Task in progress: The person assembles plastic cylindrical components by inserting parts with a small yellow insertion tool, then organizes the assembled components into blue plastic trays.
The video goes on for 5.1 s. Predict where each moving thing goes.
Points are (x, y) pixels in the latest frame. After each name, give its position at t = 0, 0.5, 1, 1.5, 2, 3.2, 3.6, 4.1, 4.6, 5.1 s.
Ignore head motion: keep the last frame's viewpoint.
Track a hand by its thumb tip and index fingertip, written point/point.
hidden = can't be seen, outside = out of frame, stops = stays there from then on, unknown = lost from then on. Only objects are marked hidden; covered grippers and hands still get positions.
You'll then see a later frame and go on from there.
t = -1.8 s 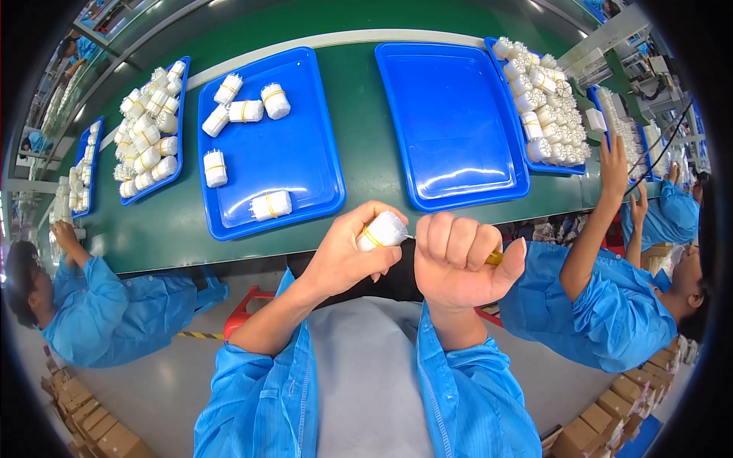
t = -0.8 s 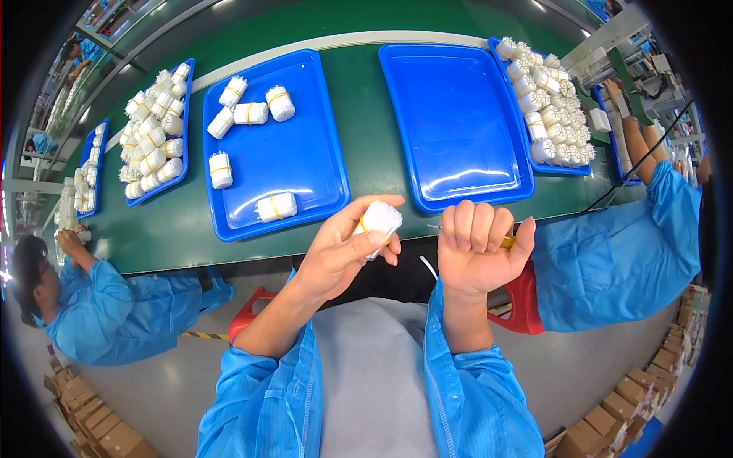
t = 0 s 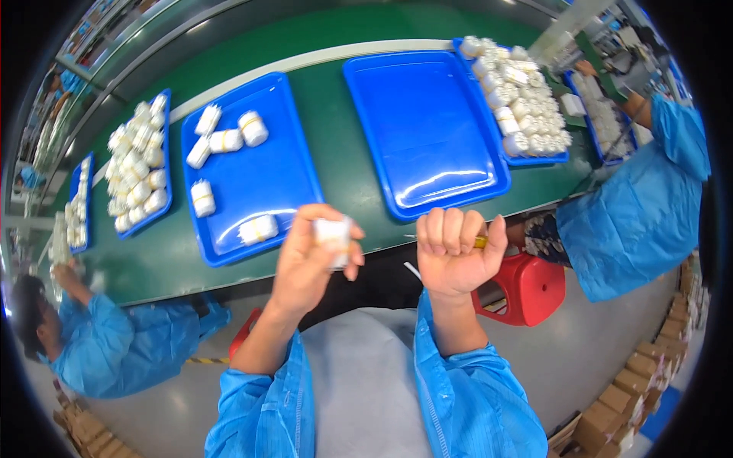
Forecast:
small yellow insertion tool: (479, 242) (547, 176) (545, 157) (488, 193) (460, 219) (472, 223) stops
empty blue plastic tray: (425, 132) (425, 132) (420, 126) (479, 69) (513, 121) stops
blue tray full of white bundles: (515, 103) (515, 103) (515, 105) (461, 142) (415, 141) stops
white rubber-banded cylindrical bundle: (331, 242) (226, 189) stops
white rubber-banded cylindrical bundle: (515, 144) (515, 144) (515, 144) (445, 186) (402, 213) (399, 238) (396, 273) (408, 285) (404, 267) (372, 229)
white rubber-banded cylindrical bundle: hidden (534, 146) (534, 146) (469, 180) (428, 201) stops
white rubber-banded cylindrical bundle: hidden (547, 146) (547, 146) (491, 175) (453, 193) stops
left hand: (332, 241)/(334, 216) (309, 198)/(305, 163) (374, 144)/(365, 134) (431, 78)/(413, 61) (507, 111)/(499, 110) (364, 240)/(400, 227) (385, 299)/(394, 249) (403, 293)/(409, 287) (379, 258)/(409, 261) (369, 248)/(368, 206)
right hand: (501, 213)/(470, 250) (538, 163)/(541, 162) (533, 156)/(536, 151) (479, 186)/(505, 183) (442, 203)/(455, 204) (455, 208)/(449, 215) stops

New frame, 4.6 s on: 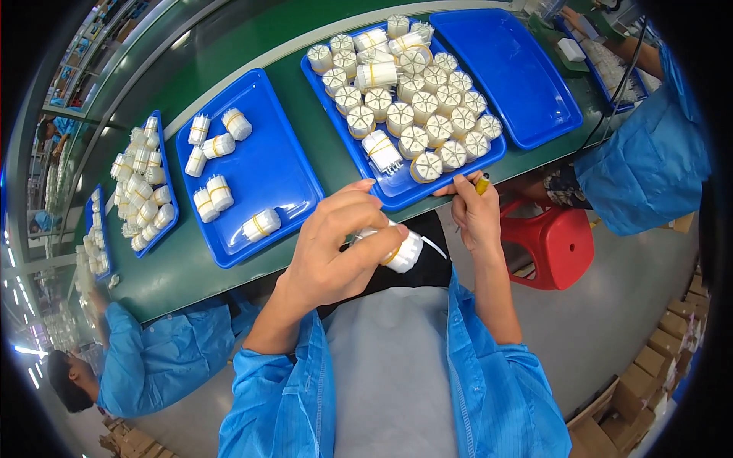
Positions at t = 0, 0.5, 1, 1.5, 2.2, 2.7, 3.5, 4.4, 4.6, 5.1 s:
small yellow insertion tool: (481, 185) (481, 185) (481, 186) (482, 185) (480, 186) (414, 240) (375, 232) (434, 214) (434, 204) (423, 193)
white rubber-banded cylindrical bundle: (393, 246) (361, 208) (351, 212) (352, 225) (347, 220) (360, 252) (360, 242) (257, 140) stops
white rubber-banded cylindrical bundle: (376, 76) (376, 76) (376, 76) (376, 76) (376, 76) (376, 76) (376, 76) (378, 74) (362, 68) (389, 175)
left hand: (377, 237)/(404, 237) (365, 228)/(355, 186) (349, 220)/(348, 174) (359, 249)/(349, 186) (351, 234)/(341, 186) (389, 257)/(375, 233) (377, 250)/(370, 226) (385, 85)/(376, 61) (369, 75)/(350, 53) (346, 165)/(369, 159)
right hand: (460, 174)/(453, 182) (460, 173)/(455, 181) (461, 173)/(456, 184) (461, 174)/(457, 184) (465, 171)/(460, 184) (411, 245)/(413, 240) (381, 233)/(396, 230) (438, 214)/(432, 218) (436, 210)/(432, 210) (388, 198)/(402, 158)

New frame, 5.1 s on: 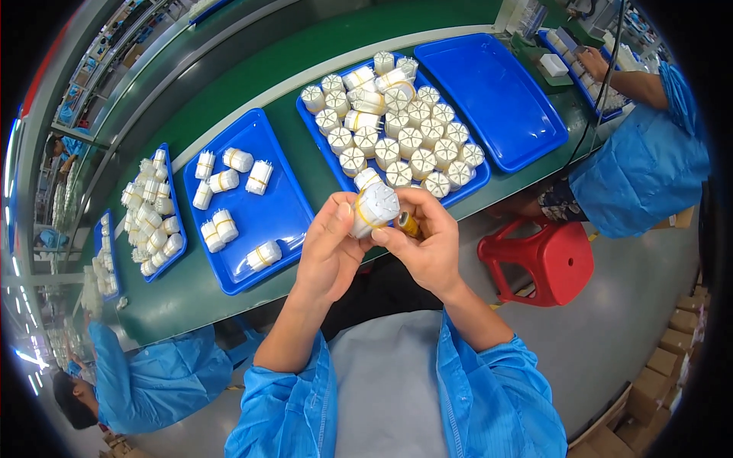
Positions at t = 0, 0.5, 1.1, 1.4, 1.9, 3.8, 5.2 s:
small yellow insertion tool: (407, 223) (408, 232) (449, 238) (462, 250) (473, 246) (471, 244) (449, 243)
white rubber-banded cylindrical bundle: (373, 210) (364, 232) (377, 284) (384, 284) (374, 262) (339, 262) (236, 203)
white rubber-banded cylindrical bundle: (412, 199) (412, 199) (412, 199) (412, 199) (412, 199) (412, 199) (410, 260)
left hand: (335, 201)/(357, 194) (361, 246)/(373, 211) (393, 298)/(378, 274) (390, 287)/(389, 290) (371, 265)/(375, 252) (335, 266)/(352, 223) (402, 269)/(414, 249)
right hand: (375, 229)/(386, 192) (374, 247)/(383, 219) (419, 244)/(419, 225) (430, 253)/(428, 238) (446, 246)/(439, 241) (447, 242)/(436, 243) (433, 261)/(403, 220)

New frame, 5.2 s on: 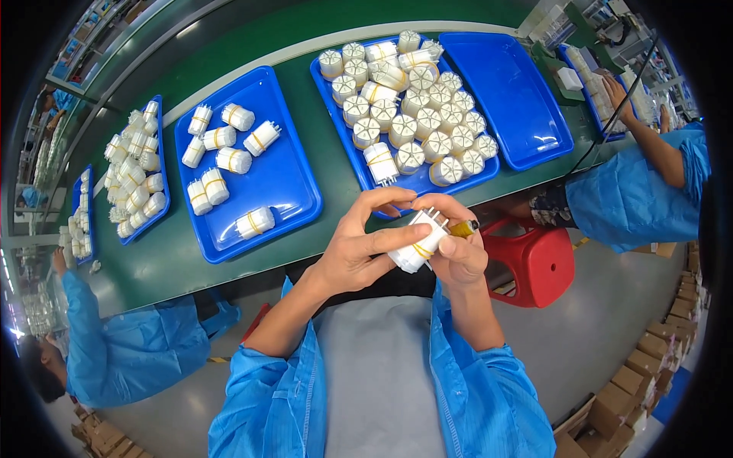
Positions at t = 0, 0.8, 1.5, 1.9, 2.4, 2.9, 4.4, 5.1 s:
small yellow insertion tool: (463, 229) (505, 268) (478, 290) (472, 281) (501, 268) (501, 271) (499, 248) (497, 247)
white rubber-banded cylindrical bundle: (417, 242) (397, 252) (401, 255) (400, 255) (383, 233) (368, 228) (375, 236) (369, 237)
left hand: (408, 250)/(429, 230) (402, 242)/(401, 236) (399, 249)/(410, 241) (401, 252)/(413, 244) (390, 240)/(385, 215) (391, 237)/(365, 205) (370, 231)/(386, 209) (355, 227)/(385, 205)
right hand: (446, 244)/(417, 199) (553, 264)/(511, 286) (541, 325)/(488, 316) (526, 295)/(483, 305) (540, 254)/(499, 281) (533, 252)/(494, 279) (523, 221)/(493, 257) (516, 220)/(489, 256)

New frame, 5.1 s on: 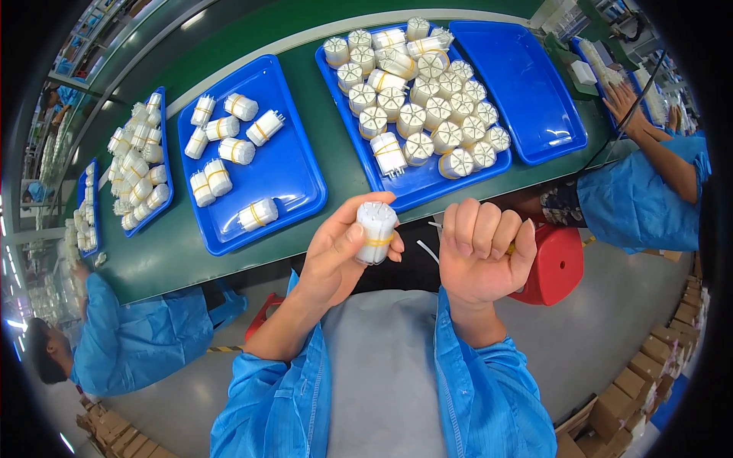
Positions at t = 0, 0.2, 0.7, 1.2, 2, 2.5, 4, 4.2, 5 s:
small yellow insertion tool: (508, 247) (508, 251) (508, 251) (414, 254) (387, 244) (426, 227) (454, 218) (464, 201) (518, 232)
white rubber-banded cylindrical bundle: (374, 231) (372, 237) (366, 245) (363, 258) (359, 251) (325, 214) (263, 167) stops
white rubber-banded cylindrical bundle: (455, 164) (455, 164) (455, 164) (455, 164) (455, 164) (455, 164) (434, 255) (422, 242) (389, 213)
left hand: (360, 222)/(392, 198) (365, 245)/(390, 201) (356, 260)/(378, 202) (375, 272)/(385, 233) (377, 257)/(373, 236) (354, 228)/(350, 200) (430, 252)/(448, 252) (419, 245)/(428, 230) (380, 209)/(393, 194)
right hand: (530, 219)/(500, 256) (531, 220)/(500, 257) (531, 223)/(500, 258) (405, 264)/(411, 254) (387, 249)/(401, 250) (418, 230)/(422, 235) (448, 227)/(409, 209) (448, 201)/(434, 205) (532, 210)/(508, 243)

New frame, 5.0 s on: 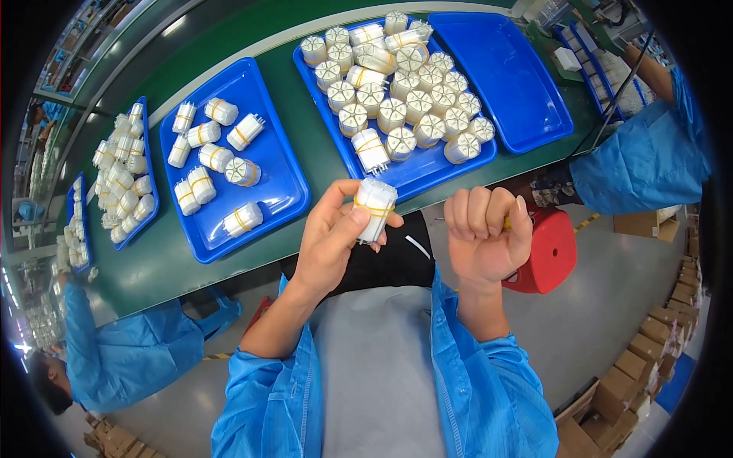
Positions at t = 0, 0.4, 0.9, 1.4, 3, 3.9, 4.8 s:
small yellow insertion tool: (506, 222) (512, 228) (514, 241) (490, 228) hidden hidden (509, 243)
white rubber-banded cylindrical bundle: (372, 211) (376, 218) (389, 231) (383, 231) (376, 237) (374, 245) (367, 260)
left hand: (364, 207)/(376, 191) (354, 203)/(388, 198) (397, 241)/(405, 213) (397, 241)/(403, 213) (356, 214)/(398, 205) (357, 251)/(391, 208) (380, 278)/(376, 235)
right hand: (519, 199)/(497, 234) (530, 204)/(499, 239) (547, 224)/(492, 256) (512, 197)/(475, 241) unknown

